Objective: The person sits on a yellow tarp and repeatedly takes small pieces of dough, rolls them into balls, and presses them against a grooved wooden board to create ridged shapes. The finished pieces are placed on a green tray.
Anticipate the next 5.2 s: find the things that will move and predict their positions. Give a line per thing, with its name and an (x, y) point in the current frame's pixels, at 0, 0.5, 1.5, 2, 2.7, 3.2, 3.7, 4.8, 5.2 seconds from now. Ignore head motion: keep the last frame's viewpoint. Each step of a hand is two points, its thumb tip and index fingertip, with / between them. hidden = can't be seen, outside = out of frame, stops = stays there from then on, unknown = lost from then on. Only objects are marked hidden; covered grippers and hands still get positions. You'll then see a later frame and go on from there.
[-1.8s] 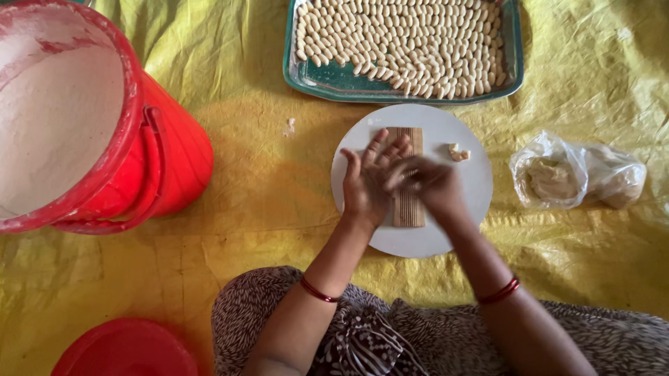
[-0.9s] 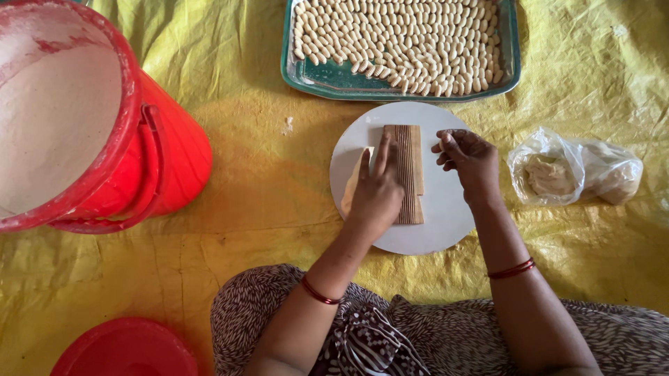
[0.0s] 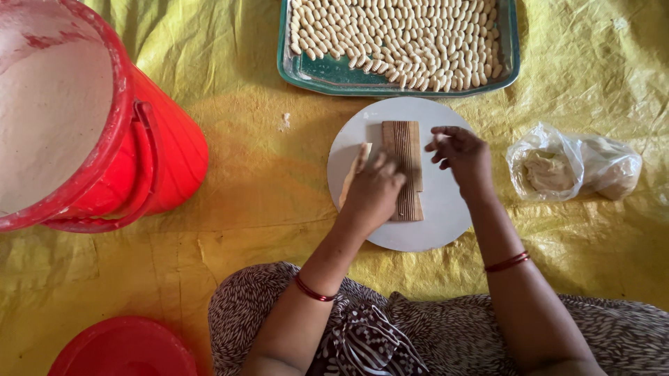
small dough piece: (437, 139) (402, 151) (406, 134) (376, 75) (359, 55) hidden hidden hidden hidden
left hand: (387, 189)/(394, 189) (400, 200)/(390, 162) (404, 203)/(391, 194) (402, 202)/(393, 188) (397, 195)/(396, 185) (405, 195)/(392, 154) (410, 180)/(404, 150) (348, 151)/(383, 131) (332, 146)/(378, 124)
right hand: (438, 140)/(435, 135) (402, 151)/(407, 143) (407, 123)/(405, 124) (378, 76)/(380, 72) (352, 49)/(363, 47) (474, 150)/(467, 131) (458, 151)/(471, 143) (380, 192)/(369, 172) (372, 192)/(364, 168)

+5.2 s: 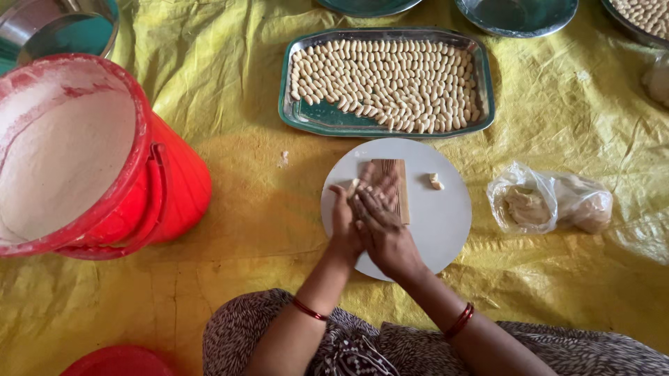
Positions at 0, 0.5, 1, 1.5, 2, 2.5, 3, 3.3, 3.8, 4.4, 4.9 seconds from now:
small dough piece: hidden hidden hidden (359, 209) (372, 213) (371, 209) (411, 184) (397, 188) (396, 186) (398, 171) (389, 146)
left hand: (326, 182)/(369, 161) (327, 182)/(374, 163) (319, 181)/(364, 158) (316, 178)/(368, 155) (338, 184)/(381, 164) (336, 184)/(372, 157) (391, 202)/(386, 175) (398, 235)/(386, 195) (400, 232)/(387, 189) (399, 232)/(386, 196) (405, 242)/(387, 196)
right hand: (362, 224)/(355, 202) (358, 233)/(352, 212) (363, 227)/(357, 204) (383, 208)/(389, 181) (376, 212)/(397, 178) (377, 210)/(380, 197) (410, 187)/(408, 181) (396, 191)/(398, 183) (393, 188)/(400, 164) (400, 158)/(400, 154) (389, 139)/(392, 137)

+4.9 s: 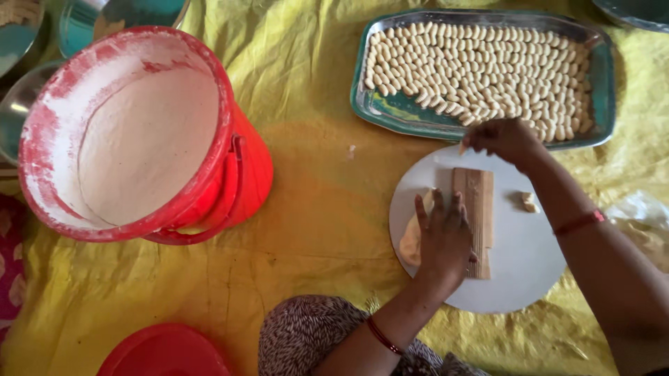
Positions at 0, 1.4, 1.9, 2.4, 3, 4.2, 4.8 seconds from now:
small dough piece: (531, 207) (531, 207) (530, 212) hidden hidden hidden (439, 225)
left hand: (473, 260)/(459, 207) (473, 246)/(463, 213) (479, 214)/(477, 202) (402, 177)/(435, 160) (397, 175)/(441, 159) (390, 180)/(452, 162) (396, 177)/(463, 156)
right hand: (466, 140)/(468, 138) (553, 206)/(556, 197) (516, 206)/(523, 205) (459, 240)/(427, 212) (460, 237)/(426, 216) (465, 235)/(429, 217) (469, 230)/(460, 220)

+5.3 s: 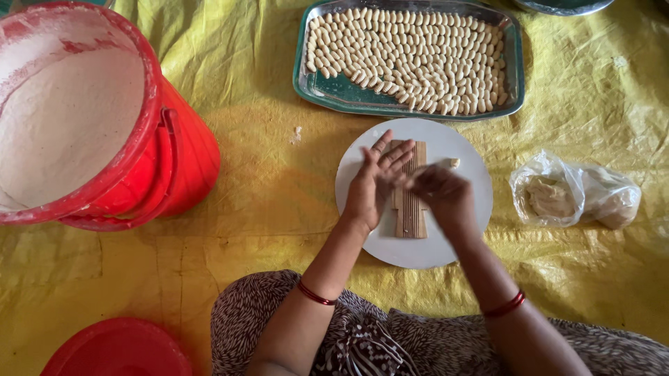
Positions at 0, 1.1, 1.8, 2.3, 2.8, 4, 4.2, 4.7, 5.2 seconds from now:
small dough piece: hidden hidden (414, 166) (406, 168) (359, 70) hidden hidden hidden hidden
small dough piece: (454, 163) hidden hidden hidden hidden (463, 165) (450, 177) hidden hidden
left hand: (366, 150)/(393, 134) (400, 203)/(401, 194) (414, 223)/(400, 216) (405, 216)/(401, 211) (403, 217)/(400, 212) (409, 198)/(405, 187) (425, 195)/(417, 167) (349, 165)/(391, 148) (350, 158)/(387, 140)
right hand: (407, 187)/(409, 181) (407, 171)/(419, 149) (410, 157)/(412, 150) (408, 175)/(408, 167) (358, 66)/(359, 62) (459, 175)/(462, 164) (450, 179)/(453, 175) (407, 214)/(379, 187) (405, 219)/(373, 184)

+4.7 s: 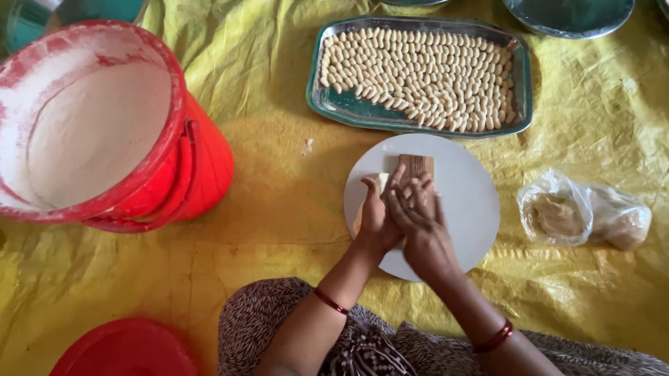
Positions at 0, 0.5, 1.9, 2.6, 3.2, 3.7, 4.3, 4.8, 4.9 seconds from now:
small dough piece: hidden hidden hidden (382, 203) hidden hidden hidden (391, 222) (387, 221)
left hand: (358, 177)/(399, 162) (359, 170)/(396, 154) (345, 170)/(395, 157) (343, 166)/(397, 147) (402, 193)/(434, 177) (389, 184)/(439, 177) (384, 190)/(418, 212) (357, 170)/(412, 158) (357, 168)/(407, 154)
right hand: (413, 227)/(386, 199) (411, 232)/(381, 197) (407, 221)/(378, 197) (415, 216)/(385, 206) (384, 246)/(394, 183) (386, 236)/(393, 176) (368, 259)/(369, 193) (401, 224)/(397, 205) (394, 227)/(394, 211)

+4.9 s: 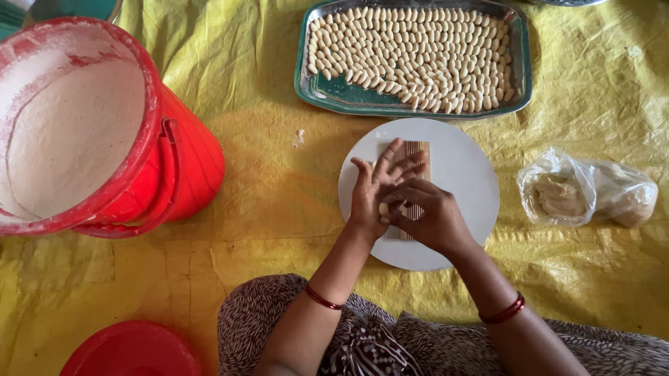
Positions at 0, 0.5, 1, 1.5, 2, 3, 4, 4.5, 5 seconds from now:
small dough piece: (384, 211) (439, 171) (413, 177) (416, 167) (417, 160) (352, 79) hidden hidden hidden
large tapered dough lump: (359, 207) (359, 207) (359, 207) (359, 207) (359, 207) (359, 207) (376, 178) (379, 210) (400, 200)
left hand: (350, 158)/(401, 141) (416, 190)/(402, 166) (401, 200)/(403, 175) (404, 206)/(402, 178) (422, 226)/(402, 177) (423, 222)/(408, 180) (377, 179)/(371, 152) (388, 196)/(396, 145) (422, 193)/(422, 187)
right hand: (391, 216)/(390, 200) (439, 171)/(439, 164) (415, 178)/(415, 169) (414, 164)/(424, 146) (419, 159)/(423, 151) (344, 70)/(351, 64) (454, 182)/(448, 171) (406, 195)/(407, 175) (425, 187)/(423, 178)

